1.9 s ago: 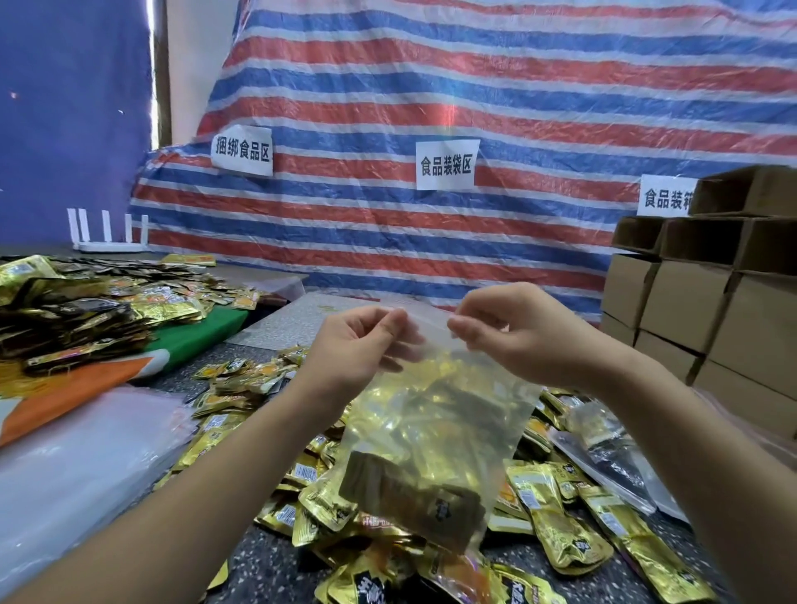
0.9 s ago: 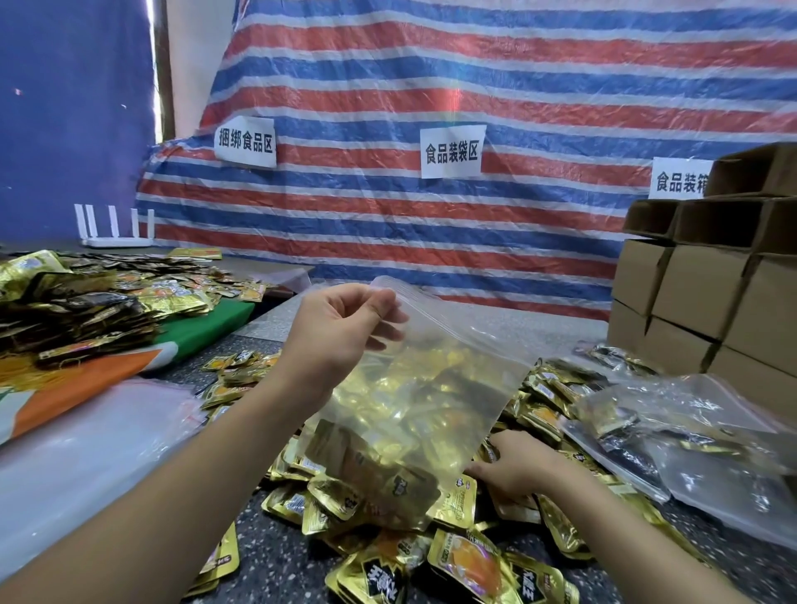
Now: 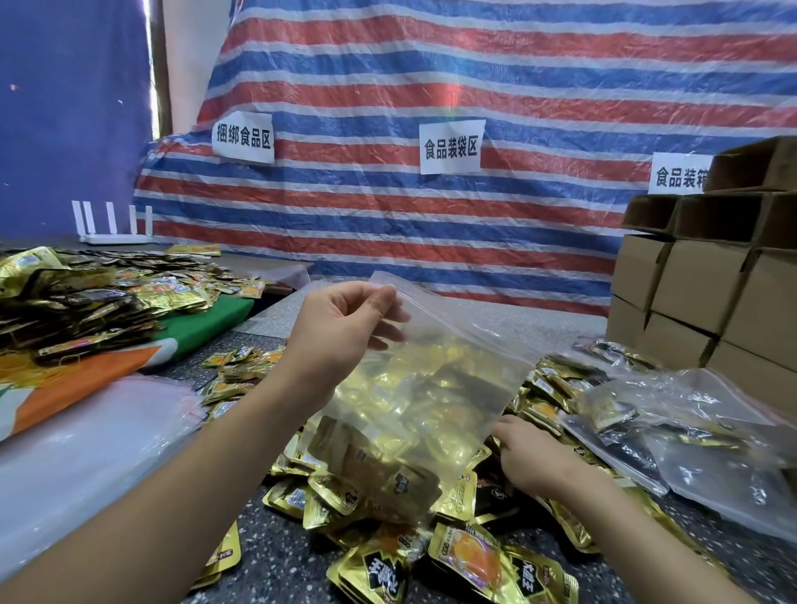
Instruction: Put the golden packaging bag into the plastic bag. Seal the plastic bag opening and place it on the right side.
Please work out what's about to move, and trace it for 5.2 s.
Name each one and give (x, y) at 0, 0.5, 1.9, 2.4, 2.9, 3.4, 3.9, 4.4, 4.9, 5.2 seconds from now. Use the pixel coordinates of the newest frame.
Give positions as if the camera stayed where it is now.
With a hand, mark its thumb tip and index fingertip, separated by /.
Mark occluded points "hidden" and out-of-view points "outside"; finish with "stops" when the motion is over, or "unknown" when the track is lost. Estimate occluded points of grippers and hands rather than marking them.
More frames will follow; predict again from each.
clear plastic zip bag: (411, 399) (411, 399) (416, 402) (420, 403) (414, 415) (413, 416) (414, 425) (417, 405) (433, 387) (446, 407)
gold packet bundle with orange print: (527, 471) (534, 460) (543, 240) (512, 273) (474, 327) (475, 347) (453, 397) (413, 439) (434, 427) (437, 438)
left hand: (390, 285)/(407, 303) (390, 287)/(404, 303) (396, 294)/(408, 308) (392, 285)/(407, 307) (403, 289)/(424, 314) (406, 293)/(435, 309) (428, 293)/(447, 308) (399, 274)/(422, 304) (424, 253)/(442, 289) (449, 261)/(462, 291)
right hand: (511, 446)/(475, 429) (531, 440)/(521, 388) (559, 231)/(545, 211) (506, 278)/(513, 238) (475, 334)/(457, 290) (472, 349)/(450, 325) (447, 369)/(460, 358) (458, 362)/(464, 359) (470, 304)/(486, 272) (452, 285)/(458, 301)

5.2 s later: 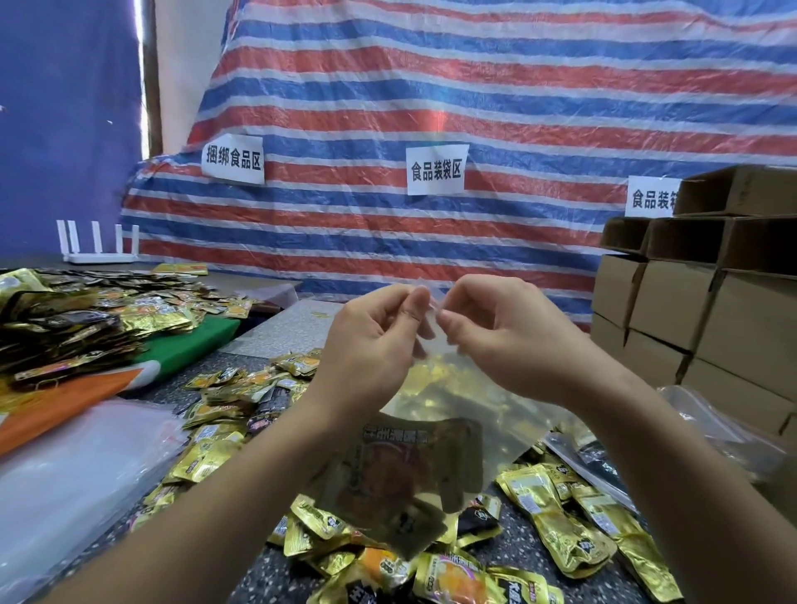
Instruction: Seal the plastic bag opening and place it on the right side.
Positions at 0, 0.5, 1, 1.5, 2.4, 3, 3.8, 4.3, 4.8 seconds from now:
clear plastic zip bag: (423, 430) (447, 435) (444, 449) (446, 440) (413, 397) (391, 392) (433, 420) (424, 481) (490, 412)
gold packet bundle with orange print: (413, 461) (440, 472) (420, 483) (433, 477) (396, 439) (372, 436) (417, 456) (412, 490) (473, 422)
left hand: (424, 288)/(439, 316) (416, 305)/(429, 323) (433, 298)/(440, 322) (444, 300)/(446, 324) (391, 264)/(398, 295) (359, 258)/(369, 285) (416, 291)/(427, 318) (434, 344)/(434, 375) (469, 335)/(473, 317)
right hand: (429, 311)/(435, 326) (438, 324)/(439, 337) (433, 311)/(436, 325) (442, 310)/(442, 321) (462, 323)/(470, 339) (480, 343)/(484, 357) (419, 392)/(455, 293) (396, 456)/(430, 441) (481, 396)/(469, 387)

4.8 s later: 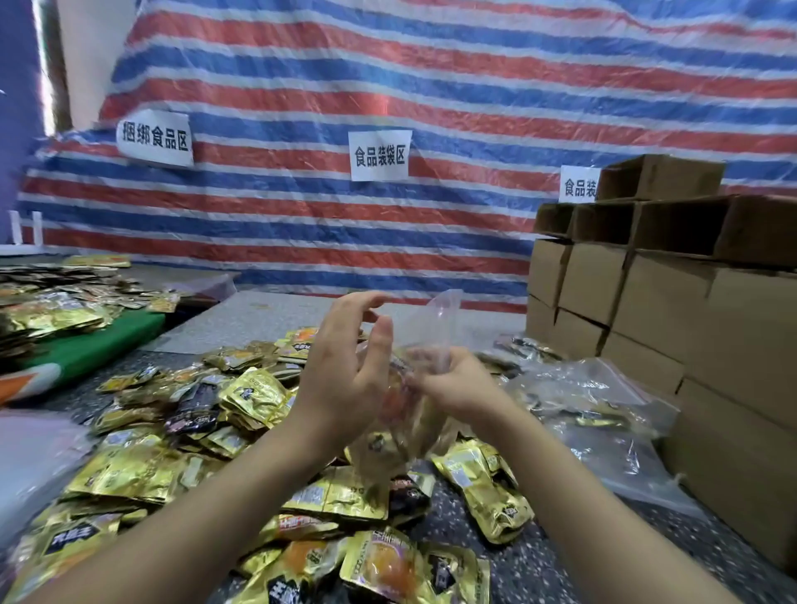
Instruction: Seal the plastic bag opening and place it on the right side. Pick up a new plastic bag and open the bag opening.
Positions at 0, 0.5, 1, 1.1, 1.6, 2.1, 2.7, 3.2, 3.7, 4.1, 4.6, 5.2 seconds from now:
clear plastic zip bag: (408, 392) (573, 327) (594, 411) (596, 410) (604, 404) (498, 401) stops
clear plastic zip bag: hidden hidden hidden hidden hidden hidden hidden outside outside (70, 413) (199, 403) (254, 424)
left hand: (385, 316)/(391, 298) (464, 397)/(473, 399) (469, 407)/(471, 387) (466, 403)/(471, 384) (433, 393)/(444, 399) (300, 351)/(282, 431) (115, 387)/(101, 401) (84, 412)/(72, 419) (62, 419)/(70, 421) (100, 388)/(107, 374) (258, 414)/(274, 395) (315, 458)/(342, 420)
right hand: (409, 379)/(397, 370) (590, 328)/(581, 315) (537, 418)/(547, 387) (533, 420)/(544, 387) (523, 375)/(519, 377) (397, 335)/(413, 376) (322, 351)/(345, 394) (338, 364)/(331, 372) (339, 356)/(337, 390) (315, 348)/(307, 398) (296, 339)/(284, 386) (332, 391)/(335, 416)

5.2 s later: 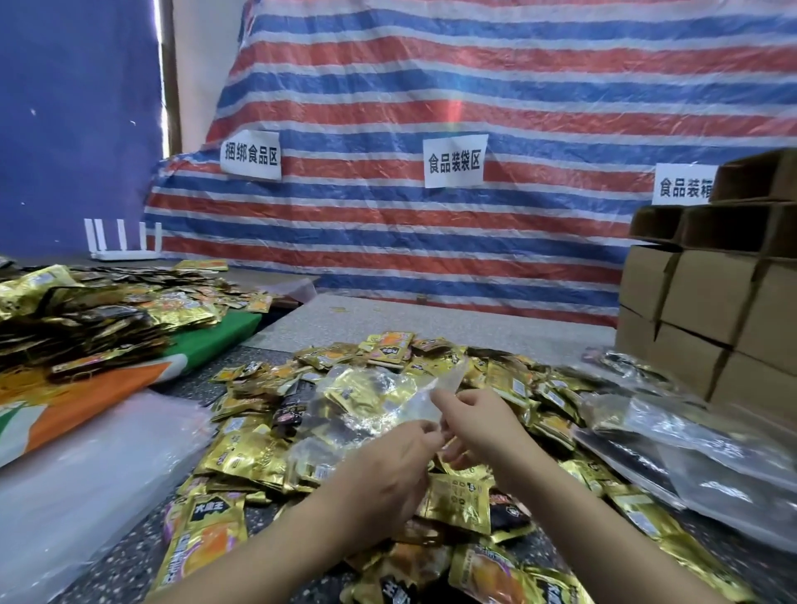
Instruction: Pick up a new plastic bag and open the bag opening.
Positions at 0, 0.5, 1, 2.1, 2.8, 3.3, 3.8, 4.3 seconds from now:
clear plastic zip bag: (371, 423) (398, 428) (497, 402) (542, 413) (530, 402) (504, 403) (540, 415) (538, 395)
left hand: (425, 463)/(451, 427) (463, 486)/(482, 473) (471, 398)/(468, 424) (481, 406)/(470, 439) (456, 397)/(450, 430) (415, 374)/(394, 405) (489, 421)/(463, 377) (499, 442)/(495, 430)
right hand: (435, 397)/(437, 423) (469, 443)/(466, 462) (472, 406)/(464, 435) (476, 426)/(470, 446) (492, 405)/(497, 433) (528, 398)/(546, 430) (498, 404)/(514, 433) (508, 391)/(501, 426)

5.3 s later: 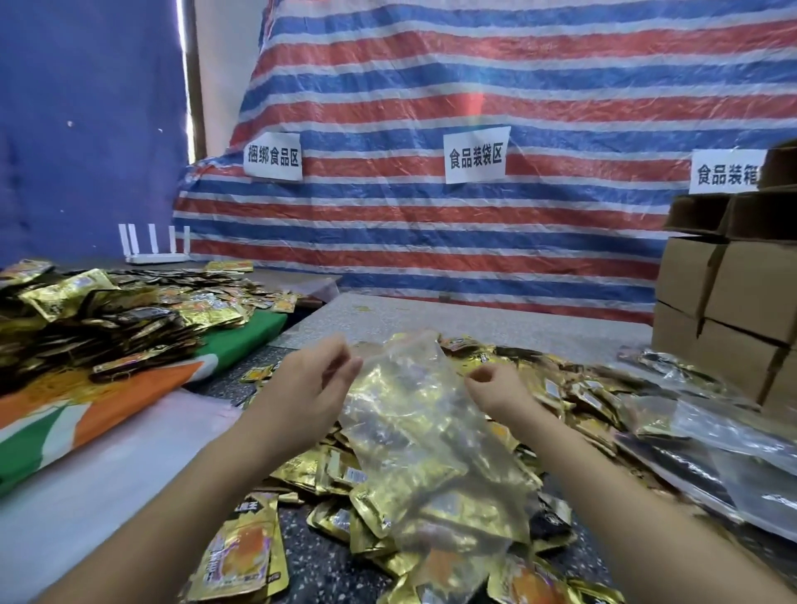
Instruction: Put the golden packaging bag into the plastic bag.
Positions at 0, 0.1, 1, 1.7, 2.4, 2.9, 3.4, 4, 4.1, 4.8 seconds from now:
clear plastic zip bag: (433, 461) (429, 462) (439, 478) (504, 488) (503, 499) (494, 497) (480, 476) (460, 463) stops
gold packet bundle with barcode: hidden hidden (502, 298) (503, 325) (516, 390) (500, 467) (462, 559) (447, 543) (447, 541) (441, 537)
gold packet bundle with barcode: (422, 408) (422, 408) (422, 408) (422, 408) (422, 408) (422, 408) (422, 408) (422, 408) (422, 408) (434, 395)
left hand: (361, 359)/(348, 382) (356, 365)/(344, 387) (377, 378)/(371, 393) (451, 378)/(440, 390) (455, 386)/(451, 384) (467, 382)/(459, 384) (434, 351)/(428, 360) (410, 352)/(402, 366) stops
right hand: (463, 382)/(466, 394) (429, 381)/(432, 391) (498, 293)/(498, 285) (505, 331)/(496, 307) (504, 381)/(495, 378) (489, 402)/(489, 398) (524, 301)/(523, 331) (467, 380)/(467, 399) (461, 382)/(462, 401) (449, 388)/(454, 399)

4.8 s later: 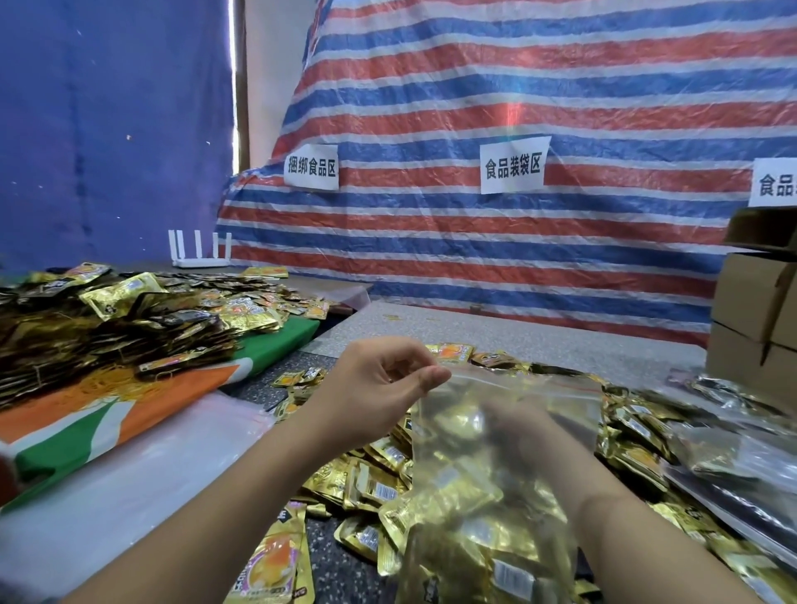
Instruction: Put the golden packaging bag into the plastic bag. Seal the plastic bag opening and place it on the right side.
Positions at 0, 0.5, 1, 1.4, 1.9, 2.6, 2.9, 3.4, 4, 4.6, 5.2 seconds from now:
clear plastic zip bag: (498, 488) (502, 495) (518, 503) (520, 506) (524, 509) (531, 522) (528, 526) (528, 525) (556, 537) (553, 502) (565, 486)
gold packet bundle with barcode: (479, 573) (484, 579) (496, 587) (500, 593) (501, 589) (504, 595) (503, 596) (511, 600) (547, 603) (524, 597) (527, 579)
gold packet bundle with barcode: (479, 421) (531, 385) (621, 284) (584, 312) (574, 317) (551, 386) (539, 359) (549, 419) (566, 465) (542, 541) (551, 527)
left hand: (449, 370)/(439, 381) (459, 373)/(452, 383) (479, 375)/(479, 390) (485, 379)/(482, 393) (492, 375)/(485, 389) (504, 384)/(493, 396) (493, 379)/(485, 397) (481, 387)/(480, 398) (497, 406)/(505, 413) (529, 357)/(525, 362) (522, 350)/(526, 330)
right hand: (483, 406)/(488, 418) (538, 384)/(525, 390) (651, 287)/(612, 284) (613, 310)/(583, 298) (600, 324)/(573, 308) (575, 386)/(535, 356) (557, 364)/(534, 334) (567, 420)/(537, 401) (579, 456)/(573, 453) (579, 399)/(609, 425) (585, 406)/(600, 356)

